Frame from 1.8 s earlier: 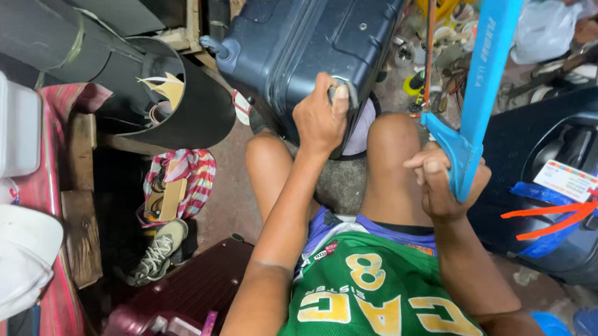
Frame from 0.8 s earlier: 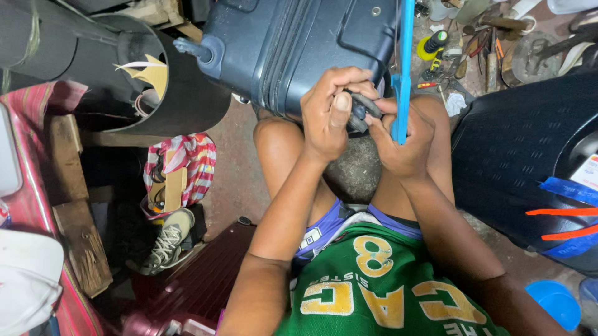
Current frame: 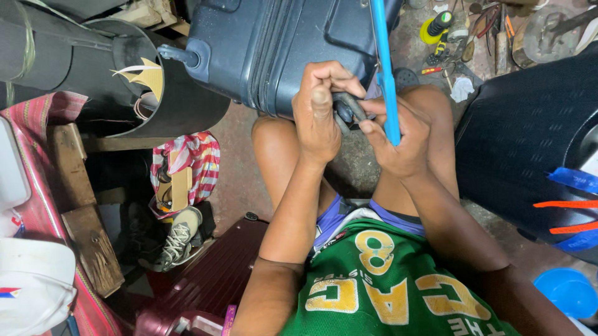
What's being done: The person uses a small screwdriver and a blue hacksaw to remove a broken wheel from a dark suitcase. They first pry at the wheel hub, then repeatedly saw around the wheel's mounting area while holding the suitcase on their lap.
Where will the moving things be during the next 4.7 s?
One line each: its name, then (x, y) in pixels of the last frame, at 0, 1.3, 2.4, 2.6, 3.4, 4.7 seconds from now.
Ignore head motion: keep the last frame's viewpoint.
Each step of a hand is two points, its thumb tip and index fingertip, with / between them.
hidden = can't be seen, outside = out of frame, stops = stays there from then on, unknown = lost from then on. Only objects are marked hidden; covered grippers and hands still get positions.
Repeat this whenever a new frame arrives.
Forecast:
blue hacksaw: (385, 56) (360, 61) (399, 92) (400, 99) (400, 84) (359, 108)
dark blue hard-shell suitcase: (285, 47) (289, 43) (296, 62) (287, 68) (281, 79) (286, 78)
left hand: (318, 91)/(345, 74) (321, 110)/(336, 96) (348, 129)/(329, 103) (347, 125)/(326, 100) (337, 139)/(318, 107) (339, 120)/(317, 104)
right hand: (360, 123)/(368, 104) (339, 133)/(351, 110) (420, 201)/(418, 192) (423, 202)/(417, 191) (378, 150)/(383, 134) (388, 202)/(384, 206)

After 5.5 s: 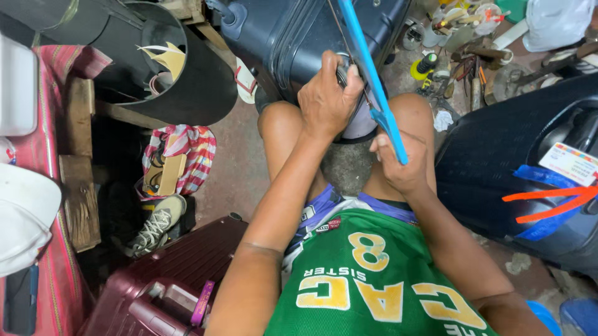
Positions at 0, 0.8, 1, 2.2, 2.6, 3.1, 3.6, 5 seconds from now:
blue hacksaw: (364, 61) (368, 76) (380, 91) (377, 86) (362, 43) (353, 10) (403, 92) (379, 25)
dark blue hard-shell suitcase: (308, 37) (296, 41) (300, 37) (301, 37) (305, 36) (298, 12) (298, 2) (305, 33)
left hand: (355, 66)/(340, 62) (345, 41)/(329, 45) (347, 43)/(332, 46) (335, 30)/(324, 32) (336, 28)/(323, 30) (343, 23)/(325, 21) (350, 25)/(332, 20) (364, 40)/(347, 35)
right hand: (379, 135)/(374, 148) (390, 167)/(386, 176) (396, 181)/(390, 188) (406, 191)/(399, 201) (377, 128)/(373, 142) (371, 82)/(365, 101) (414, 187)/(408, 198) (382, 95)/(375, 114)

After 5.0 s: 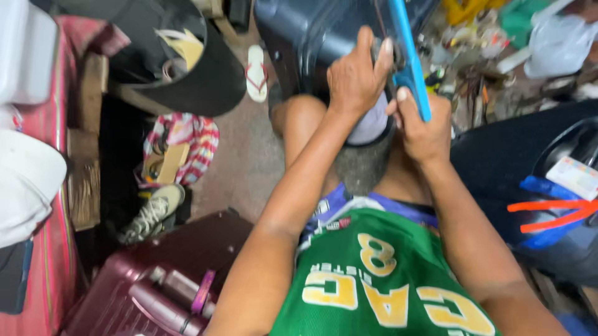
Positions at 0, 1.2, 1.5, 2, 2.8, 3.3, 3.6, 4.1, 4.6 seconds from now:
blue hacksaw: (404, 33) (400, 51) (405, 112) (415, 107) (428, 61) (430, 67) (418, 55) (441, 61) (437, 69)
dark blue hard-shell suitcase: (332, 37) (324, 41) (324, 44) (329, 37) (330, 50) (330, 50) (321, 56) (331, 60) (332, 62)
left hand: (387, 47)/(370, 42) (377, 34)/(367, 24) (374, 32)/(365, 22) (381, 28)/(371, 22) (397, 29)/(387, 20) (396, 30)/(386, 25) (395, 33)/(385, 27) (403, 40)/(390, 40) (409, 42)/(394, 49)
right hand: (402, 98)/(392, 116) (394, 109)/(389, 127) (409, 199)/(398, 209) (413, 203)/(403, 206) (422, 125)/(418, 143) (425, 145)/(416, 164) (408, 107)/(407, 136) (425, 99)/(414, 122) (421, 98)/(414, 124)

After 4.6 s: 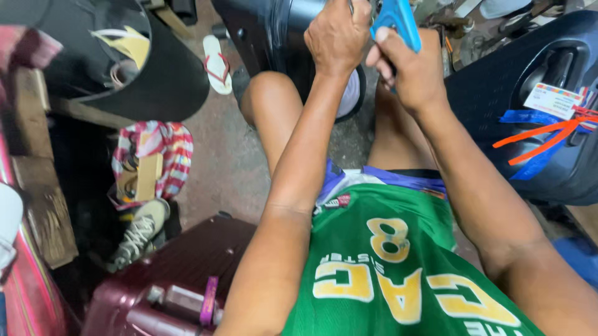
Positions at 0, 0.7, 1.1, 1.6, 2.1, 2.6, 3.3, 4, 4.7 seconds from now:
blue hacksaw: (397, 14) (398, 58) (399, 37) (401, 29) (398, 18) (403, 29) outside (403, 36) outside
dark blue hard-shell suitcase: (290, 28) (281, 22) (288, 24) (294, 11) outside outside outside outside outside
left hand: outside/(353, 5) outside outside outside outside outside outside outside outside
right hand: (386, 48)/(383, 79) (407, 158)/(397, 171) (392, 96)/(388, 122) (406, 114)/(401, 131) (409, 130)/(401, 151) (411, 153)/(400, 170) (388, 62)/(384, 89) (411, 159)/(398, 170) (375, 52)/(372, 78)

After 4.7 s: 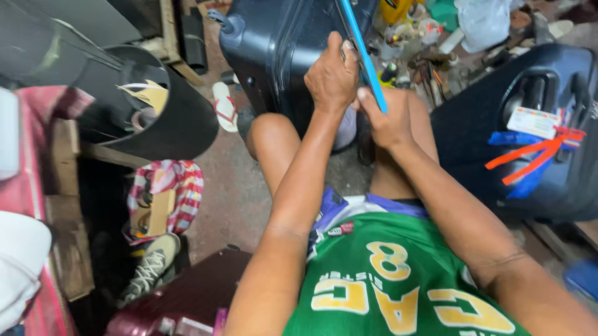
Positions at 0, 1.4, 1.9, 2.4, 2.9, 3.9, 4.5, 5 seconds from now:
blue hacksaw: (357, 37) (400, 115) (397, 88) stops
dark blue hard-shell suitcase: (294, 47) (302, 17) (305, 19) (304, 30) (297, 38) (299, 35) (299, 39) (285, 55)
left hand: (348, 50)/(338, 50) (308, 51)/(308, 54) (308, 48)/(327, 46) (312, 42)/(320, 42) (296, 53)/(312, 49) (306, 46)/(319, 68) (327, 69)/(313, 69) (318, 81)/(312, 78)
right hand: (359, 97)/(360, 117) (397, 144)/(409, 148) (384, 102)/(396, 82) (335, 94)/(343, 63) (336, 85)/(336, 69) (321, 93)/(331, 74) (335, 88)/(330, 77) (326, 82)/(326, 73)

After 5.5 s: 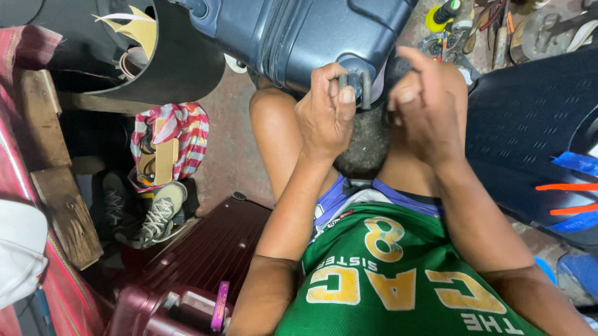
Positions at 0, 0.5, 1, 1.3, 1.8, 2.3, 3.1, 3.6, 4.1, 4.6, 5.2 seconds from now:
blue hacksaw: (435, 51) (435, 51) (448, 81) (442, 77) (442, 72) (455, 81) (526, 115) (487, 181) (454, 171) (451, 147) (437, 177)
dark blue hard-shell suitcase: (299, 35) (319, 24) outside outside outside outside (341, 36) (336, 48) (334, 50) (334, 51) (324, 54)
left hand: (348, 86)/(341, 73) (356, 86)/(339, 73) (332, 94)/(305, 90) (316, 113)/(293, 106) (321, 121)/(295, 111) (357, 89)/(344, 78) (347, 83)/(346, 82) (360, 84)/(349, 86) (366, 83)/(352, 89) (368, 77)/(351, 87) (376, 75)/(363, 67)
right hand: (398, 88)/(399, 53) (452, 97)/(447, 96) (413, 119)/(422, 117) (406, 127)/(414, 128) (406, 127)/(414, 130) (420, 126)/(425, 132) (484, 146)/(478, 151) (464, 211)/(458, 187) (438, 199)/(438, 198) (443, 178)/(438, 181) (421, 186)/(418, 172)

